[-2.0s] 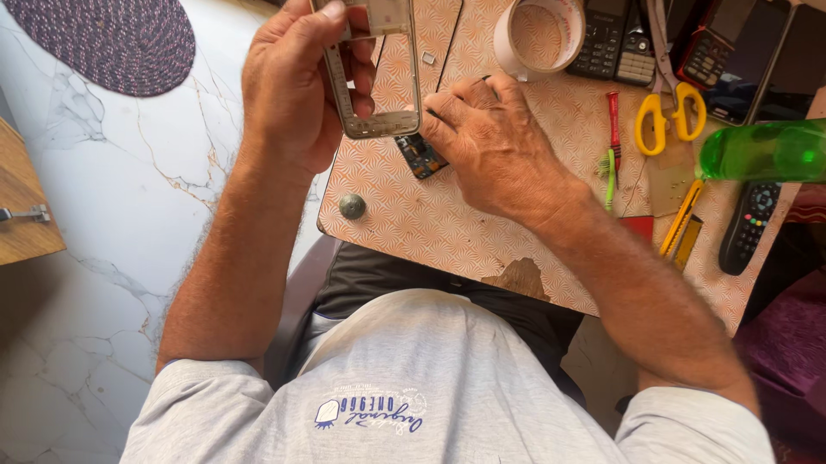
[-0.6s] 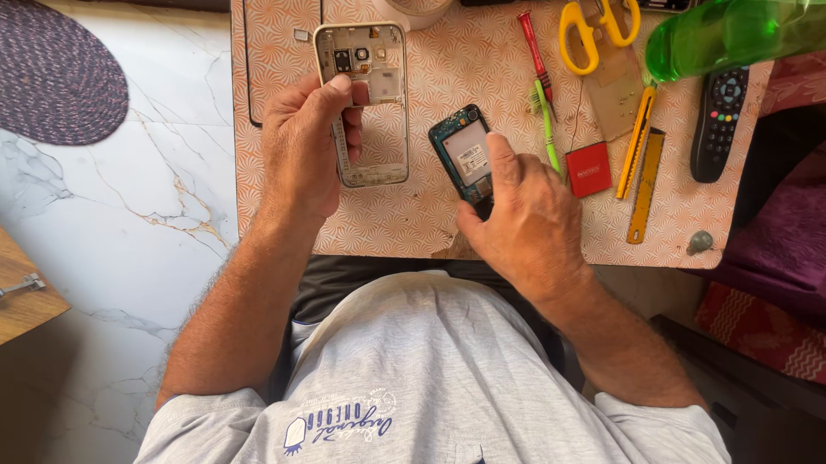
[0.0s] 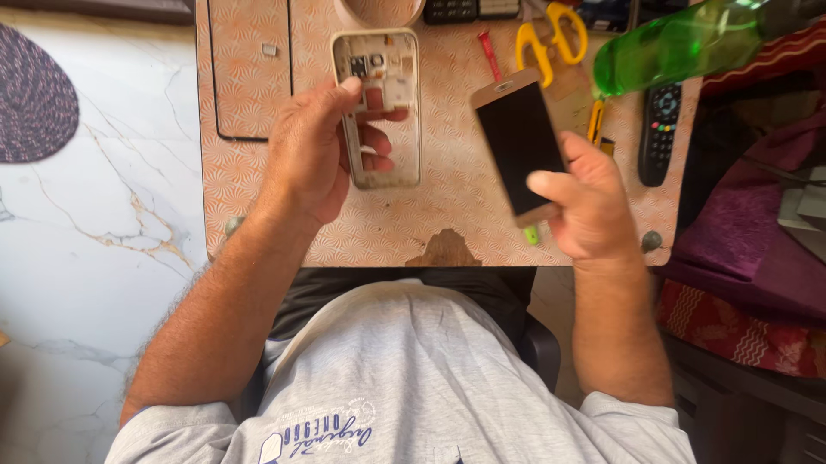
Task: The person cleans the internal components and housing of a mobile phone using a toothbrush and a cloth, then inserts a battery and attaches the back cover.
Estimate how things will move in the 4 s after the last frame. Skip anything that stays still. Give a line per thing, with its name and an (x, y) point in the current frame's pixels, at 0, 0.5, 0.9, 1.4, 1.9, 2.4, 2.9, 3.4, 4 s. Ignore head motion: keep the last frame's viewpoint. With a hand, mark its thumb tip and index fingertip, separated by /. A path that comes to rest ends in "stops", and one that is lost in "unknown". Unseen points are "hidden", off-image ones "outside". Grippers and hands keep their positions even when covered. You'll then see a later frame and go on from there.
gold phone housing frame: (378, 108) (432, 146) (441, 148) (446, 158) (446, 121) (439, 117) (410, 110) (425, 120) (419, 118)
gold smartphone with screen and circuit board: (523, 146) (530, 110) (543, 127) (533, 160) (512, 141) (509, 122) (542, 126) (493, 132) (442, 125)
left hand: (349, 81)/(377, 93) (427, 122)/(442, 120) (433, 112)/(450, 120) (421, 86)/(459, 132) (466, 158)/(459, 122) (439, 109)/(455, 119) (392, 78)/(431, 58) (371, 70)/(444, 66) (349, 72)/(452, 81)
right hand: (536, 178)/(525, 139) (546, 158)/(559, 114) (573, 168)/(576, 107) (550, 157)/(566, 140) (546, 171)/(581, 65) (533, 124)/(485, 98) (586, 118)/(520, 91) (511, 152)/(495, 69) (449, 125)/(473, 63)

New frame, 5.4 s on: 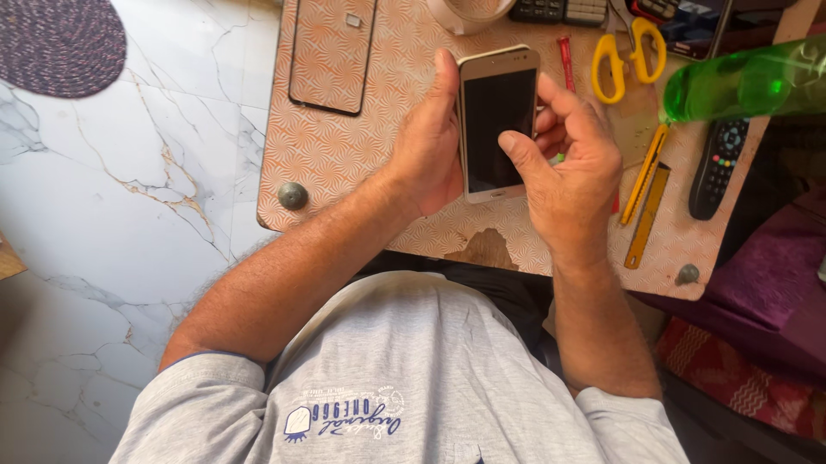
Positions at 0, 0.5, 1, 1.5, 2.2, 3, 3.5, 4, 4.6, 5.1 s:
gold phone housing frame: (490, 119) (501, 122) (508, 123) (515, 127) (518, 127) (498, 127) (513, 133) (512, 133) (509, 131) (497, 118)
gold smartphone with screen and circuit board: (499, 126) (507, 132) (511, 142) (515, 145) (517, 155) (530, 135) (518, 141) (515, 139) (509, 131) (497, 118)
left hand: (438, 57)/(527, 78) (443, 60)/(532, 76) (455, 73)/(545, 99) (460, 78)/(550, 86) (465, 91)/(554, 86) (454, 82)/(530, 58) (467, 87)/(534, 51) (467, 90)/(531, 50) (490, 101)/(522, 48) (503, 98)/(504, 31)
right hand: (498, 134)/(536, 79) (506, 144)/(550, 88) (521, 159)/(555, 111) (527, 160)/(560, 113) (524, 168)/(557, 131) (499, 174)/(553, 112) (489, 174)/(537, 111) (485, 173)/(531, 112) (475, 164)/(521, 103) (465, 169)/(517, 94)

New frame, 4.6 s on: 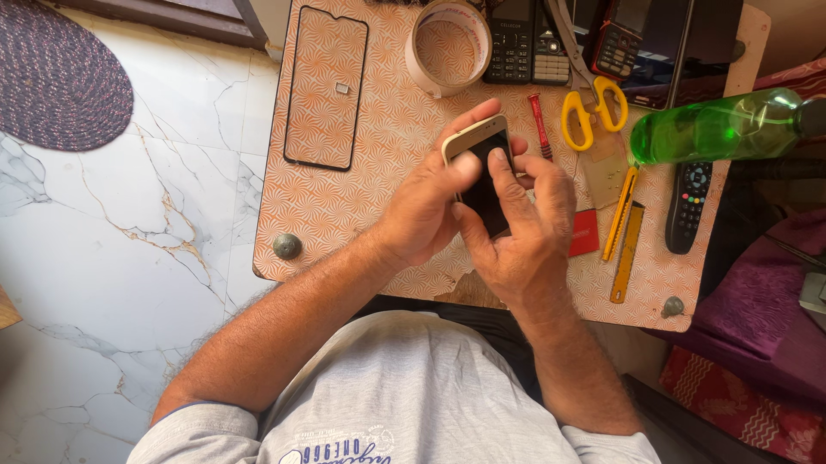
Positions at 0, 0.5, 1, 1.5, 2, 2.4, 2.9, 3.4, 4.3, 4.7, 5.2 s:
gold phone housing frame: (484, 178) (473, 166) (470, 158) (466, 159) (468, 159) (468, 159) (477, 167) (480, 191) (492, 183) (488, 183) (508, 205)
gold smartphone with screen and circuit board: (484, 178) (473, 166) (470, 158) (466, 159) (468, 159) (468, 159) (477, 167) (480, 194) (489, 191) (487, 190) (510, 208)
left hand: (462, 155)/(492, 105) (476, 150)/(476, 89) (458, 133)/(459, 75) (455, 137)/(454, 79) (460, 139)/(461, 74) (461, 139)/(461, 74) (475, 151)/(479, 84) (488, 181)/(484, 145) (482, 182)/(476, 168) (473, 188)/(468, 169) (465, 202)/(471, 190)
right hand: (456, 207)/(493, 153) (447, 212)/(489, 145) (513, 227)/(502, 197) (502, 225)/(499, 204) (498, 227)/(498, 210) (496, 226)/(497, 212) (511, 218)/(504, 196) (512, 206)/(518, 198) (499, 199)/(513, 180) (513, 193)/(527, 180) (549, 230)/(564, 216)

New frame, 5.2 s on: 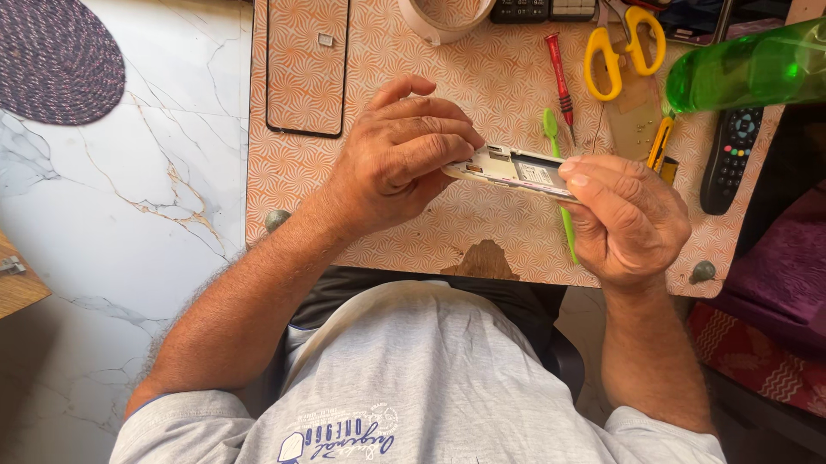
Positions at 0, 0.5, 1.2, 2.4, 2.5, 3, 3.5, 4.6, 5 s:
gold phone housing frame: (511, 171) (505, 172) (512, 170) (484, 179) (504, 176) (512, 167) (506, 185) (519, 195) (518, 197)
gold smartphone with screen and circuit board: (514, 175) (505, 175) (512, 170) (485, 169) (505, 168) (512, 163) (508, 176) (520, 187) (519, 188)
left hand: (463, 170)/(468, 156) (489, 192)/(484, 160) (487, 185)/(481, 157) (486, 180)/(469, 121) (489, 199)/(500, 155) (487, 168)/(490, 154) (503, 198)/(501, 170) (504, 203)/(512, 180) (508, 204)/(511, 181)
right hand: (559, 200)/(578, 182) (523, 192)/(543, 171) (528, 184)/(546, 159) (533, 173)/(519, 157) (532, 168)/(515, 150) (514, 174)/(528, 149) (516, 185)/(536, 174) (518, 209)/(539, 189) (520, 211)/(537, 196)

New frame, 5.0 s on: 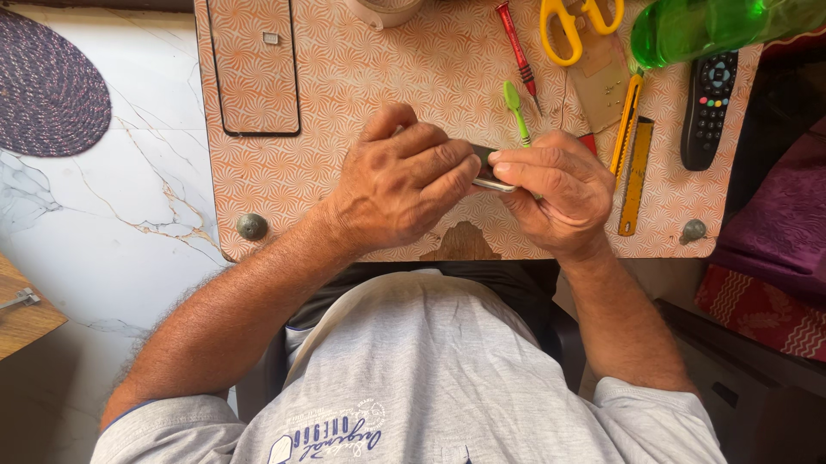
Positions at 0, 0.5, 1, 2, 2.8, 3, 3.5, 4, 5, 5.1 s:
gold phone housing frame: (484, 175) (466, 161) (489, 142) (448, 156) (450, 173) (447, 173) (436, 158) (473, 122) (445, 133) (442, 138)
gold smartphone with screen and circuit board: (484, 166) (468, 154) (489, 139) (448, 148) (449, 162) (448, 162) (436, 149) (473, 122) (445, 133) (442, 138)
left hand: (476, 184)/(475, 160) (448, 173)/(442, 152) (449, 190)/(415, 95) (430, 171)/(417, 148) (450, 188)/(448, 166) (444, 193)/(440, 165) (425, 178)/(401, 130) (395, 116)/(416, 88) (392, 79)/(412, 84) (391, 76)/(412, 85)
right hand: (488, 190)/(504, 172) (491, 175)/(507, 161) (514, 149)/(526, 153) (470, 166)/(483, 150) (451, 181)/(463, 165) (449, 181)/(463, 164) (480, 170)/(492, 153) (491, 169)/(551, 87) (516, 154)/(494, 166) (511, 162)/(487, 170)

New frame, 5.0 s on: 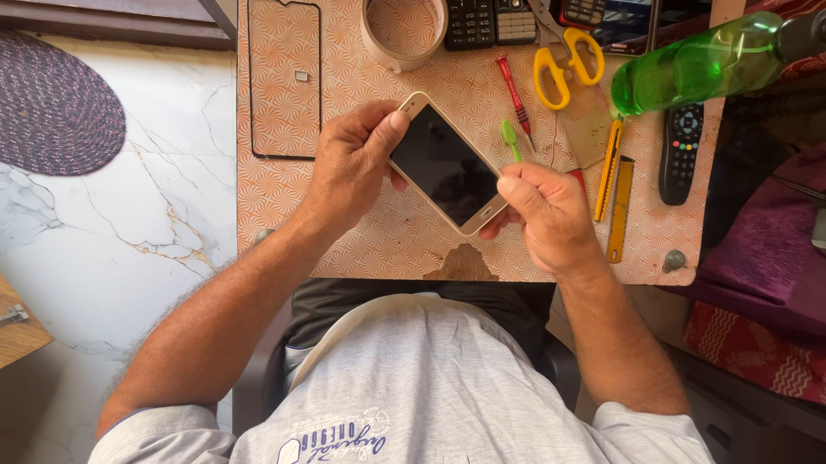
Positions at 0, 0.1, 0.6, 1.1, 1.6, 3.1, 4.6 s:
gold phone housing frame: (447, 164) (443, 168) (456, 167) (412, 142) (430, 160) (438, 190) (427, 184)
gold smartphone with screen and circuit board: (447, 164) (443, 168) (456, 167) (412, 142) (430, 160) (438, 190) (427, 184)
green toothbrush: (509, 142) (509, 142) (509, 142) (509, 142) (532, 155) (482, 143) (391, 207)
left hand: (403, 116)/(418, 121) (402, 113)/(418, 121) (420, 103)/(446, 108) (363, 71)/(449, 95) (367, 76)/(472, 108) (410, 98)/(492, 149) (386, 75)/(486, 171)
right hand: (509, 184)/(489, 195) (504, 191)/(482, 198) (497, 160)/(482, 171) (550, 187)/(558, 176) (549, 180)/(550, 170) (533, 162)/(524, 145) (467, 193)/(437, 195)

